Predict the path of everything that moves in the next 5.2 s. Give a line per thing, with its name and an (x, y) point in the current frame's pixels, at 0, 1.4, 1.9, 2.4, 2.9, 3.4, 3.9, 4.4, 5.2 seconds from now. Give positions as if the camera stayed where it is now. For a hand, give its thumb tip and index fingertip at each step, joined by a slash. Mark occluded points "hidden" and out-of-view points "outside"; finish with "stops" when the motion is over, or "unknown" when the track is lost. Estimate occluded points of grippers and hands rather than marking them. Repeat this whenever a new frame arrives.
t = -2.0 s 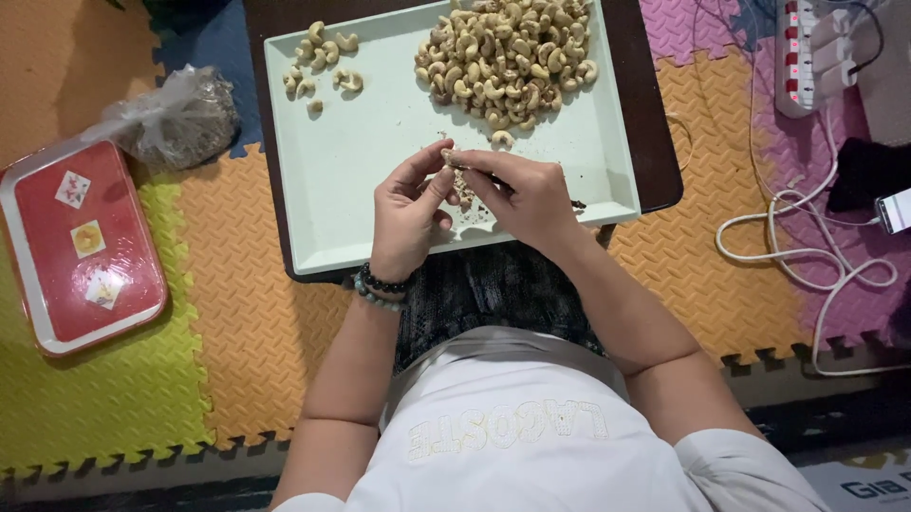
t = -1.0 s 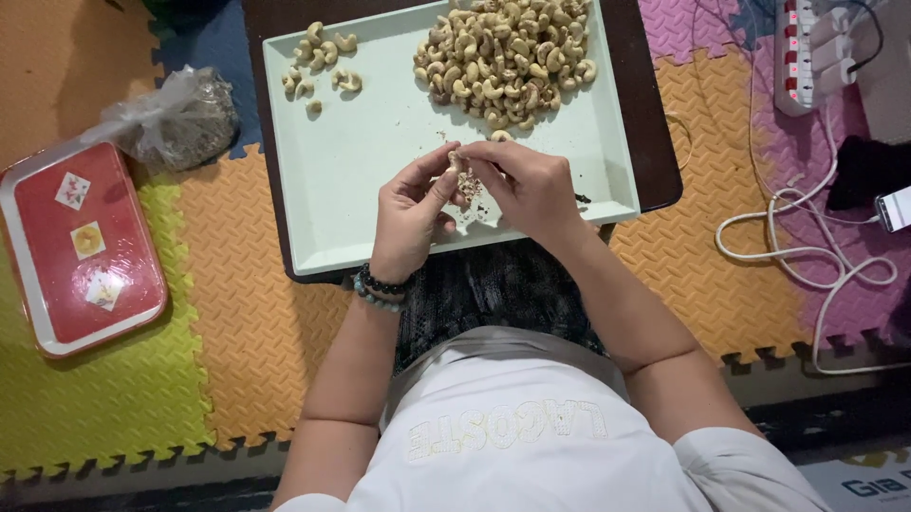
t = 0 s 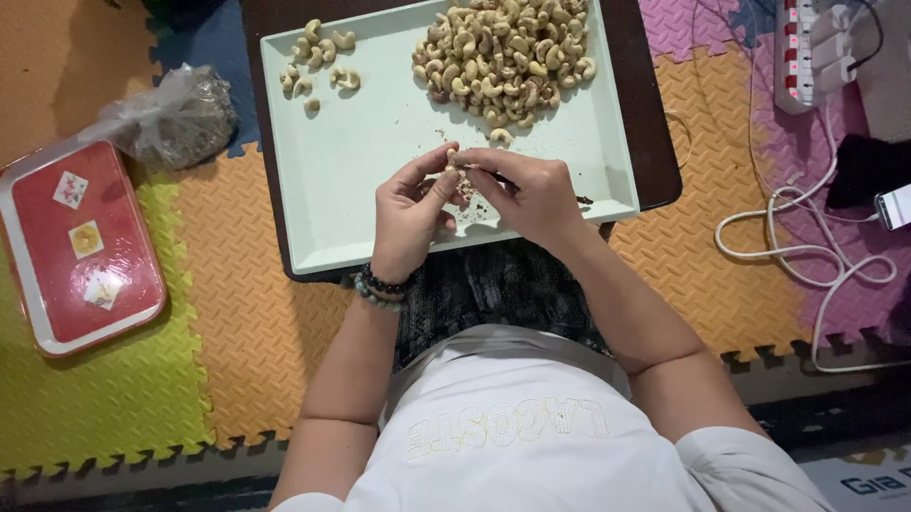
right hand: (470, 168)/(458, 153) (470, 170)/(460, 156) (472, 165)/(454, 154) (472, 166)/(461, 150) (471, 165)/(456, 150) (469, 171)/(454, 148) (463, 174)/(451, 150) (467, 172)/(460, 158) (487, 157)/(472, 146)

